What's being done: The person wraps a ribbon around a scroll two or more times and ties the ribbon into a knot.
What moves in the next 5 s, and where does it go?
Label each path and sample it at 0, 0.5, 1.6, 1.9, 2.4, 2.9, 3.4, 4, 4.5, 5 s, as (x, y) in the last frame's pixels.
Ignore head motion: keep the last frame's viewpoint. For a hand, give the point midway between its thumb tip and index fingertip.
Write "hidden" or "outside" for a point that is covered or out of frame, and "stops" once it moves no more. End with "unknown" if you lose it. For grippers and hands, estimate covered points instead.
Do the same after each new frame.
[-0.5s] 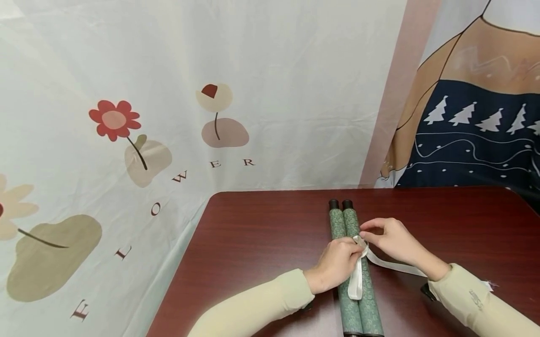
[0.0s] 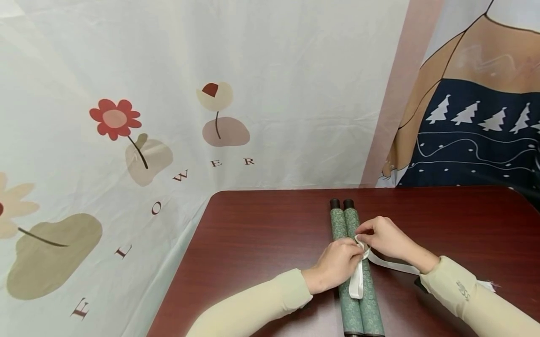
white ribbon: (362, 246) (359, 249) (361, 247) (357, 247) (355, 250) (353, 249) (344, 249) (342, 248) (349, 247) hidden
left hand: (356, 255) (352, 285) (327, 281) (319, 272) (310, 269) (302, 262) (292, 260) (292, 253) (298, 246) unknown
right hand: (350, 236) (350, 233) (365, 222) (370, 220) (373, 221) (373, 221) (381, 225) (401, 235) (416, 246) unknown

